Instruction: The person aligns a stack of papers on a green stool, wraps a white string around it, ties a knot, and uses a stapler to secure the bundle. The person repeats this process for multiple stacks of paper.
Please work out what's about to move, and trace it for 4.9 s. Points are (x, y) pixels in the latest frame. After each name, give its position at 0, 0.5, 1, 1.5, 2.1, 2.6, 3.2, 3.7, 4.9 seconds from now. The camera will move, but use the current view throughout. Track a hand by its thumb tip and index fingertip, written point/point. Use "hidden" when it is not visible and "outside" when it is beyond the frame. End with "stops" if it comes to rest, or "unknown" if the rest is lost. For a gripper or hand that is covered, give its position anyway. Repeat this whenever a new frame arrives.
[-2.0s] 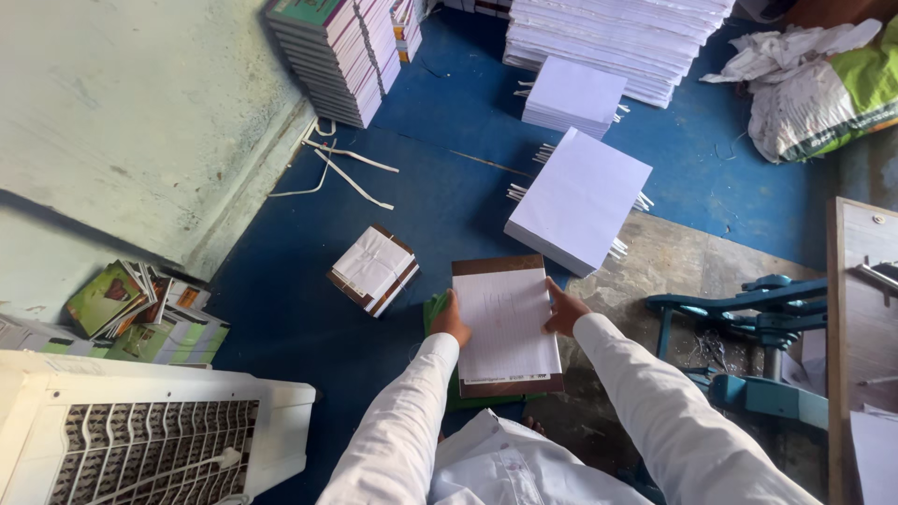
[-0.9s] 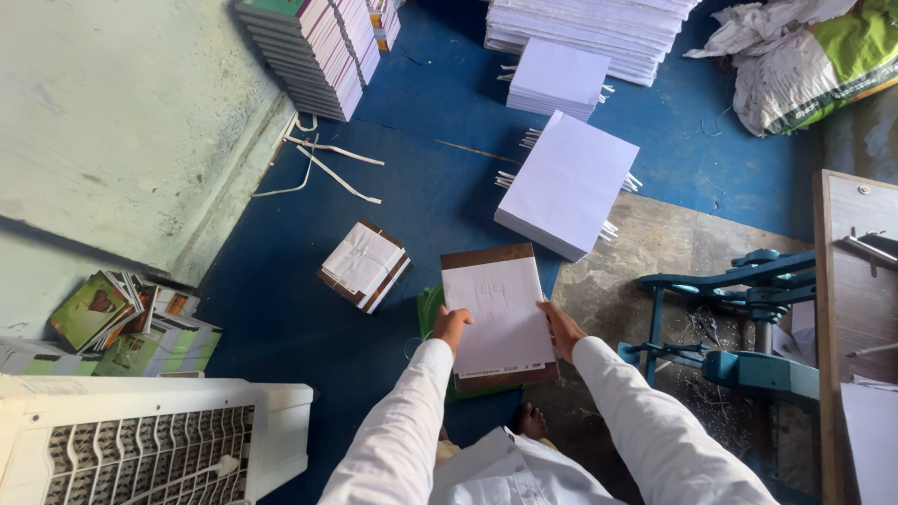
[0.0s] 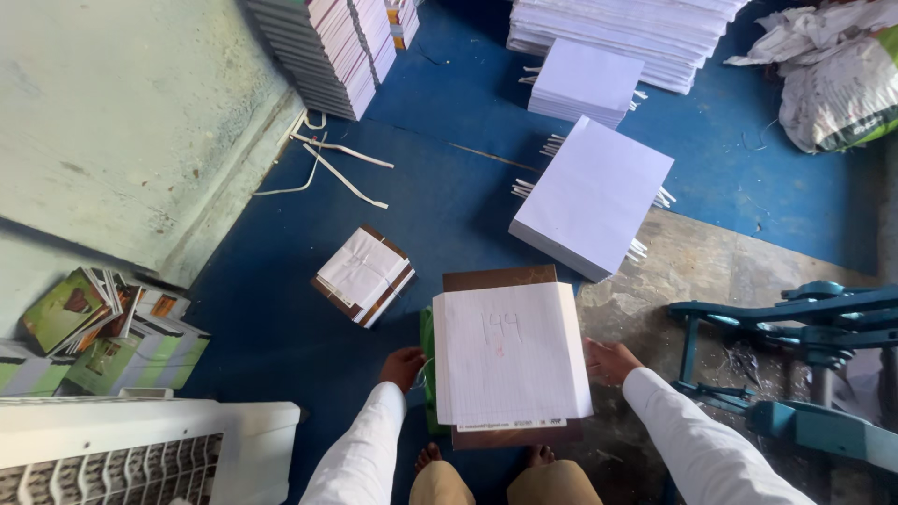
white string: (424, 369) (416, 381) (408, 392) (388, 376) (598, 396) (625, 404) (586, 398) (566, 346) (565, 353)
left hand: (429, 352)/(427, 343) (432, 359)/(433, 344) (412, 364)/(408, 371) (353, 376)/(344, 383) (345, 377)/(337, 394) (404, 352)/(395, 365) (510, 350)/(505, 357) (559, 368)/(551, 368) (572, 331)/(570, 324)
right hand: (584, 338)/(583, 355) (553, 322)/(542, 325) (584, 323)/(572, 332) (639, 332)/(635, 350) (749, 327)/(745, 349) (824, 315)/(819, 346) (669, 312)/(655, 340) (567, 286)/(549, 292) (553, 350)/(544, 353)

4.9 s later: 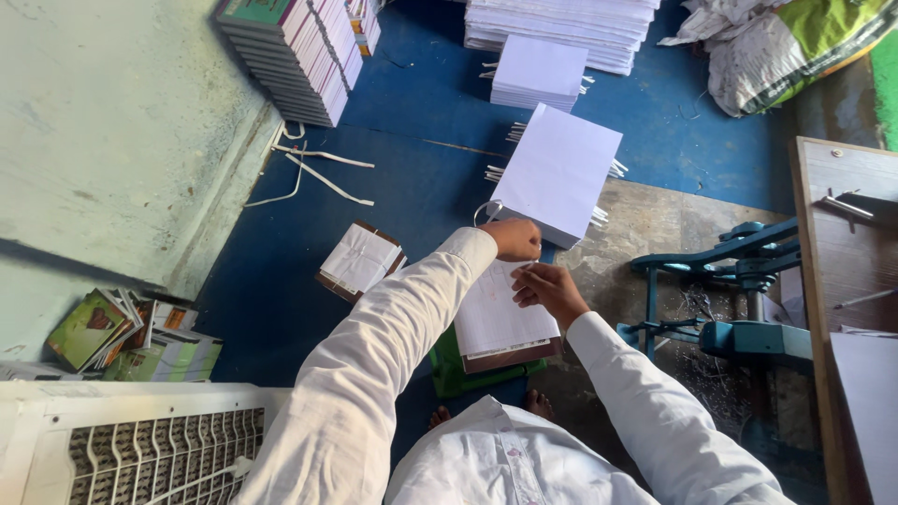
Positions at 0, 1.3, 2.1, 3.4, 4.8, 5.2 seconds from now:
white string: (529, 267) (533, 272) (500, 272) (537, 256) (500, 287) (518, 290)
left hand: (534, 252)/(533, 249) (549, 238)/(572, 230) (467, 269)/(478, 265) (515, 253)/(526, 210) (446, 233)/(451, 227) (513, 288)/(512, 288)
right hand: (521, 271)/(514, 276) (526, 280)/(528, 282) (534, 268)/(531, 276) (544, 280)/(541, 283) stops

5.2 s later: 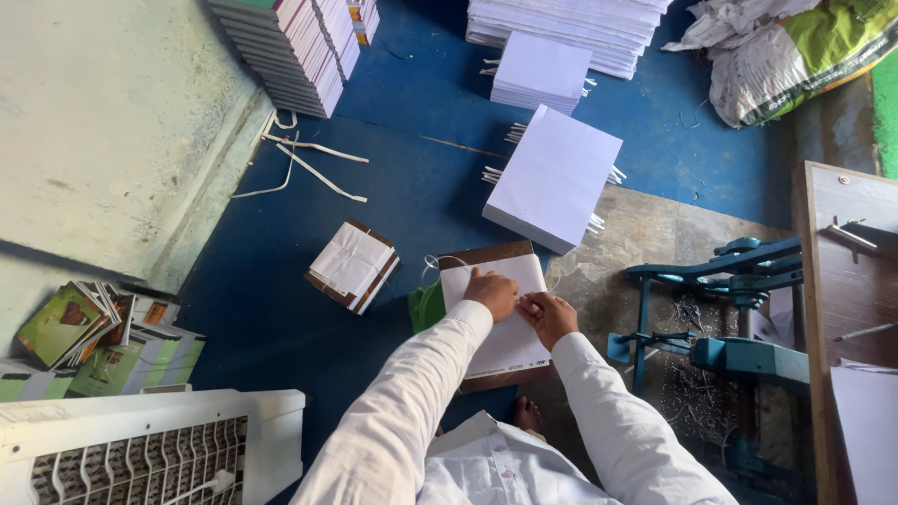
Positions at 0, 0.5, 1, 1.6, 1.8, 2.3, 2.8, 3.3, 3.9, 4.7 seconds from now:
white string: (516, 299) (518, 291) (513, 286) (508, 287) (507, 287) (504, 291) (496, 286) (491, 289) (500, 300) (508, 300)
left hand: (511, 297)/(511, 297) (500, 290)/(505, 289) (502, 291)/(499, 294) (497, 298)/(498, 297) (503, 293)/(498, 291) (498, 290)/(499, 293) (501, 302)/(493, 297) (494, 302)/(492, 294) (499, 301)/(496, 304) (502, 302)/(499, 303)
right hand: (536, 294)/(533, 295) (533, 275)/(532, 280) (523, 271)/(527, 275) (511, 277)/(514, 282) (513, 282)/(517, 282) (513, 298)/(513, 293) (502, 282)/(501, 280) (495, 284)/(495, 288) (509, 303)/(512, 300) (526, 294)/(517, 298)

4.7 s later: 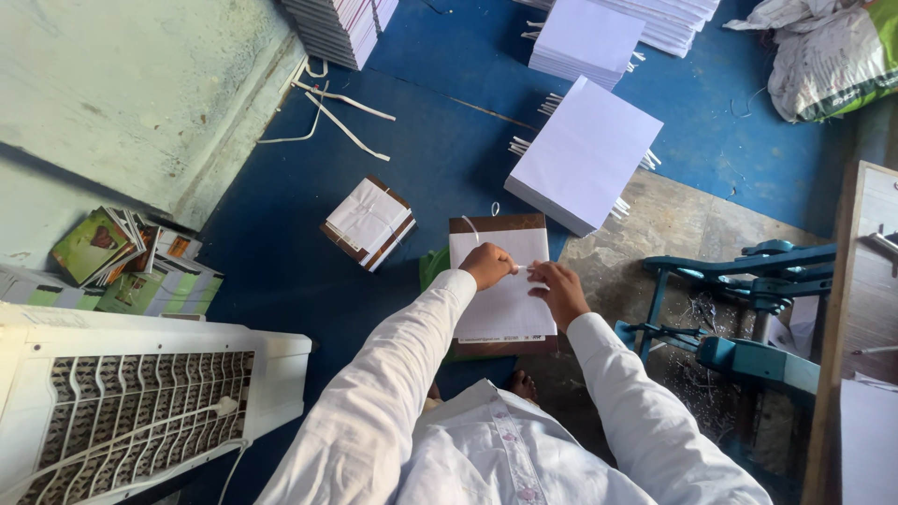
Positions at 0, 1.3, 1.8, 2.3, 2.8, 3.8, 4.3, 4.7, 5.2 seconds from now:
white string: (522, 268) (498, 264) (516, 273) (520, 273) (519, 276) (516, 279) (519, 277) (523, 262) (529, 262)
left hand: (516, 269)/(513, 270) (481, 220)/(478, 222) (509, 270)/(499, 270) (505, 270)/(494, 270) (497, 271)/(486, 276) (488, 274)/(483, 278) (505, 253)/(496, 254) (535, 235)/(529, 230) (571, 283)/(569, 282)
right hand: (542, 263)/(531, 267) (547, 238)/(551, 257) (546, 240)/(550, 259) (543, 244)/(551, 261) (548, 250)/(554, 267) (551, 253)/(554, 268) (546, 274)/(545, 287) (502, 277)/(508, 283) (485, 254)/(490, 263)

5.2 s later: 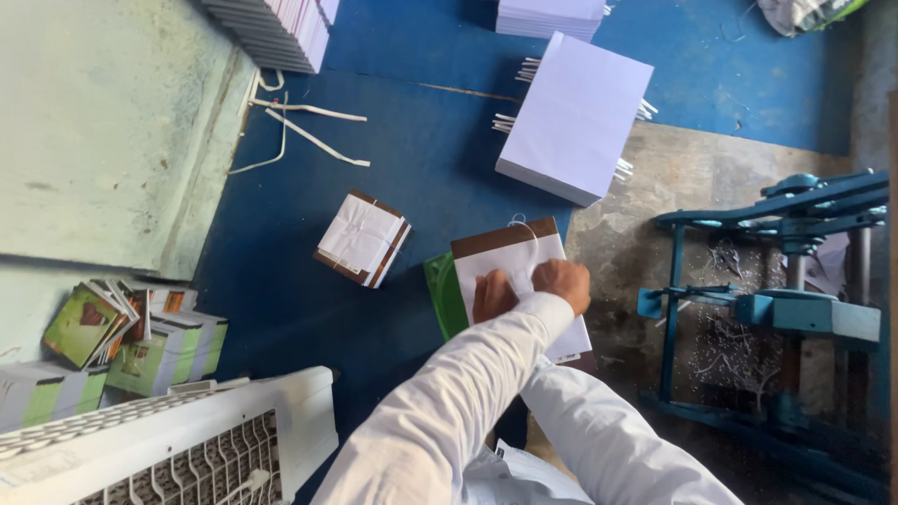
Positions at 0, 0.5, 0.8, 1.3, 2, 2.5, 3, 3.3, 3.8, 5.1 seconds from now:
white string: (528, 276) (518, 276) (518, 282) (515, 285) (515, 280) (516, 287) (518, 289) (517, 290) (516, 298) (511, 290)
left hand: (576, 290)/(574, 288) (563, 317)/(564, 309) (559, 316)/(561, 313) (552, 318)/(559, 316) (557, 314)/(552, 308) (549, 328)/(548, 321) (549, 319)/(550, 301) (548, 306)/(548, 301) (517, 341)/(523, 318) (487, 272)/(487, 281)
right hand: (480, 278)/(487, 286) (476, 263)/(484, 271) (478, 265)/(484, 271) (454, 288)/(464, 281) (556, 385)/(545, 373) (538, 269)/(538, 275) (542, 291)/(519, 297) (543, 300)/(524, 299) (531, 305)/(521, 293) (531, 300)/(524, 294)

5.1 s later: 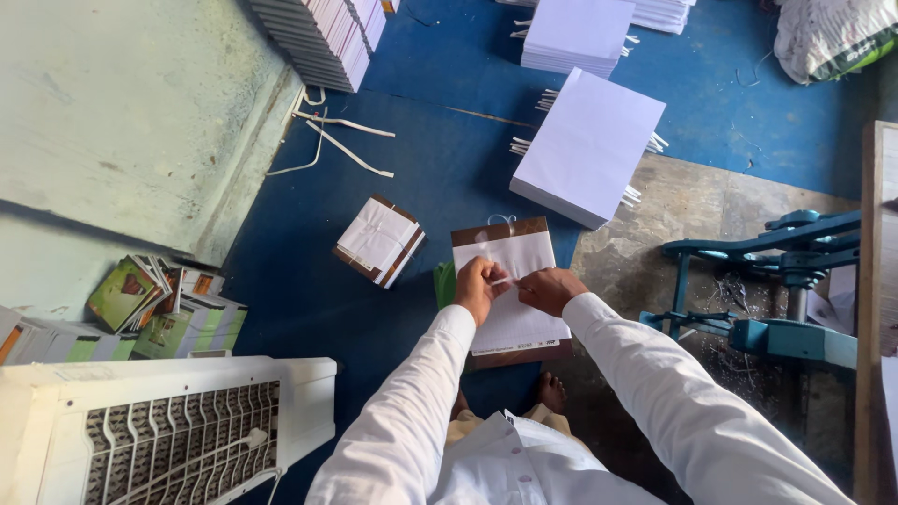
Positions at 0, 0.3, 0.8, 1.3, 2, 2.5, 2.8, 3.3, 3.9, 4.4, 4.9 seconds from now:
white string: (508, 282) (508, 277) (513, 275) (535, 278) (539, 305) (521, 315) (516, 320) (518, 316) (524, 311) (507, 322) (505, 323)
left hand: (487, 262)/(485, 271) (480, 247)/(486, 254) (492, 242)/(489, 245) (529, 256)/(525, 255) (514, 276)/(513, 271) (513, 274)/(512, 268) (514, 279)/(511, 269) (509, 268)/(511, 266) (512, 270)/(509, 264) (508, 268)/(508, 265) (518, 272)/(508, 267)
right hand: (526, 293)/(520, 288) (523, 292)/(522, 288) (522, 291)/(523, 287) (543, 298)/(539, 300) (569, 329)/(567, 331) (531, 365)/(534, 380) (522, 376)/(521, 385) (535, 368)/(568, 368) (536, 350)/(542, 351) (508, 362)/(505, 368) (505, 365)/(496, 362)

